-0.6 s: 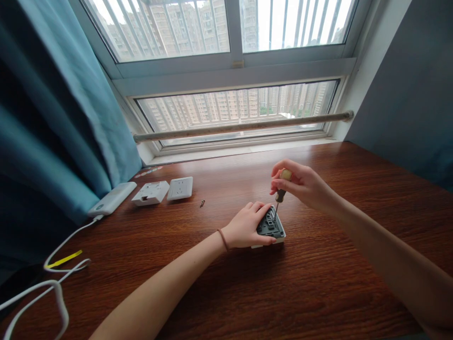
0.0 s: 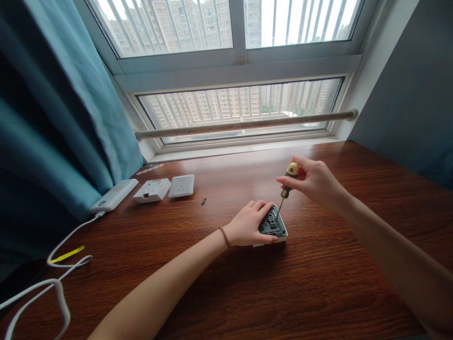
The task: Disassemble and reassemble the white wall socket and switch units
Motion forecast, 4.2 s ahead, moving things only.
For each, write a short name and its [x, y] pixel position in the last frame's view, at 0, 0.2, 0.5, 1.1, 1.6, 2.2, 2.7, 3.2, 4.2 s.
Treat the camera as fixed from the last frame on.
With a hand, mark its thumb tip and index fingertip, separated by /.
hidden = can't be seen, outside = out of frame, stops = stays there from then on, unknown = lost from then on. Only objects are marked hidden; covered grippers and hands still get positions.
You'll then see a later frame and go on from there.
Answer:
yellow and black screwdriver: [285, 192] [285, 193] [284, 190] [282, 194] [286, 187] [289, 182] [290, 188] [294, 194] [301, 202]
right hand: [278, 180]/[290, 179] [276, 178]/[288, 178] [278, 173]/[275, 169] [290, 174]/[279, 177] [284, 163]/[285, 170] [285, 182]/[289, 185] [286, 187]/[291, 186] [286, 188]/[290, 182] [313, 191]/[313, 172]

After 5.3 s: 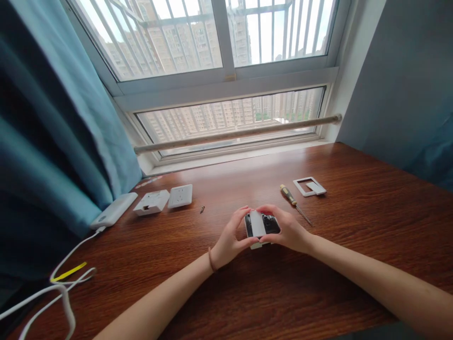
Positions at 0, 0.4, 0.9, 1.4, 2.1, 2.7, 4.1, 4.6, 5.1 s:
white switch rocker: [316, 188] [316, 188] [316, 188] [316, 188] [314, 187] [313, 186] [268, 220] stops
left hand: [257, 240]/[251, 211] [257, 237]/[253, 213] [254, 241]/[257, 218] [257, 248]/[258, 220] [259, 250]/[257, 218] [257, 249]/[258, 222] [264, 255]/[266, 220] [263, 253]/[266, 223] [265, 252]/[267, 224]
right hand: [262, 241]/[261, 211] [261, 237]/[256, 213] [267, 241]/[256, 229] [267, 237]/[255, 230] [293, 187]/[289, 180] [311, 187]/[317, 182] [270, 219]/[266, 210] [270, 222]/[263, 213] [270, 222]/[262, 214]

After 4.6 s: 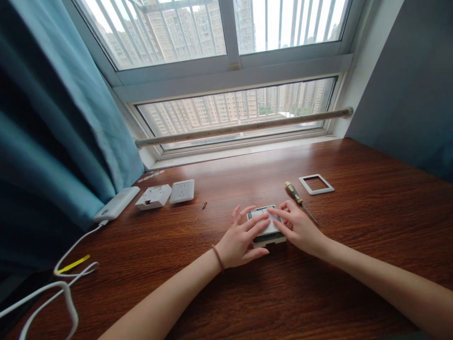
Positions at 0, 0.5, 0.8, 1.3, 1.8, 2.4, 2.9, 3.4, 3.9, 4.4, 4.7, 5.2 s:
white square switch frame: [316, 184] [316, 184] [316, 184] [315, 184] [307, 179] [270, 224] [267, 225] stops
left hand: [268, 254]/[271, 222] [269, 252]/[271, 224] [268, 252]/[271, 223] [261, 239]/[258, 210] [261, 238]/[255, 208] [265, 247]/[260, 211] [258, 246]/[258, 209] [261, 244]/[256, 208] [261, 244]/[257, 210] [264, 247]/[257, 210] stops
right hand: [276, 222]/[268, 211] [275, 222]/[266, 213] [276, 217]/[269, 207] [325, 182]/[325, 180] [318, 180]/[317, 176] [282, 217]/[277, 214] [279, 217]/[273, 212] [277, 218]/[271, 210] [277, 218]/[270, 207] [276, 218]/[269, 204] [275, 251]/[269, 204] [277, 253]/[268, 206]

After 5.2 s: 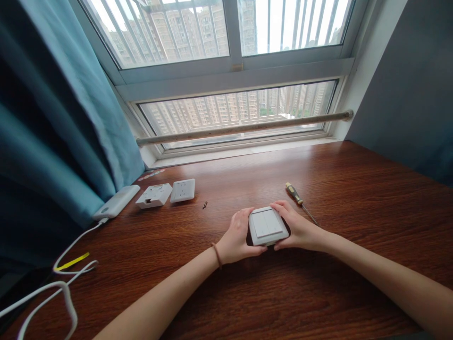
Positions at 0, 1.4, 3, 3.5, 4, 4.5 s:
white switch box with dark mechanism: [268, 228] [268, 224] [368, 172] stops
white switch rocker: [262, 225] [262, 221] [367, 165] stops
white switch rocker: [273, 222] [273, 218] [374, 169] stops
white square switch frame: [268, 226] [268, 222] [373, 168] [370, 166] stops
left hand: [265, 250]/[259, 211] [262, 248]/[245, 202] [255, 228]/[251, 205] [256, 230]/[252, 206] [256, 234]/[254, 210] [256, 235]/[260, 221]
right hand: [277, 253]/[269, 206] [282, 243]/[276, 193] [370, 178]/[372, 163] [371, 168]/[369, 163] unknown

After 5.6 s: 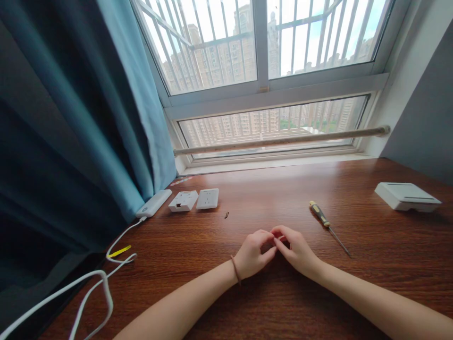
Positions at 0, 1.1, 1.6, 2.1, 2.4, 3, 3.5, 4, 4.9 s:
white wall socket module: [207, 198] [207, 198] [209, 199] [213, 197] [258, 214] [279, 230] [276, 234] stops
white socket cover frame: [207, 197] [207, 197] [209, 198] [213, 196] [258, 213] [280, 231] [276, 235] stops
left hand: [276, 250]/[281, 244] [220, 203]/[197, 194] [219, 206]/[199, 197] [223, 206]/[205, 193] [263, 229]/[248, 201] [266, 228]/[262, 217] [267, 226]/[263, 223] [267, 226]/[263, 221] [268, 227]/[266, 220]
right hand: [275, 240]/[270, 239] [276, 242]/[272, 241] [277, 241]/[272, 240] [277, 241]/[272, 240] [277, 234]/[274, 228] [284, 224]/[280, 221] [281, 227]/[277, 224] [282, 227]/[278, 227] [285, 225]/[280, 220]

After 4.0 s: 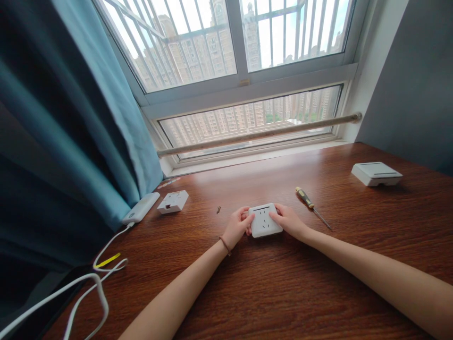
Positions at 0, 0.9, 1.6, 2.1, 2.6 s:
left hand: [256, 214]/[253, 210] [257, 215]/[255, 209] [259, 218]/[257, 209] [261, 222]/[260, 212] [261, 223]/[260, 212]
right hand: [271, 213]/[268, 214] [273, 211]/[268, 208] [275, 211]/[270, 208] [275, 211]/[270, 203] [275, 212]/[270, 208]

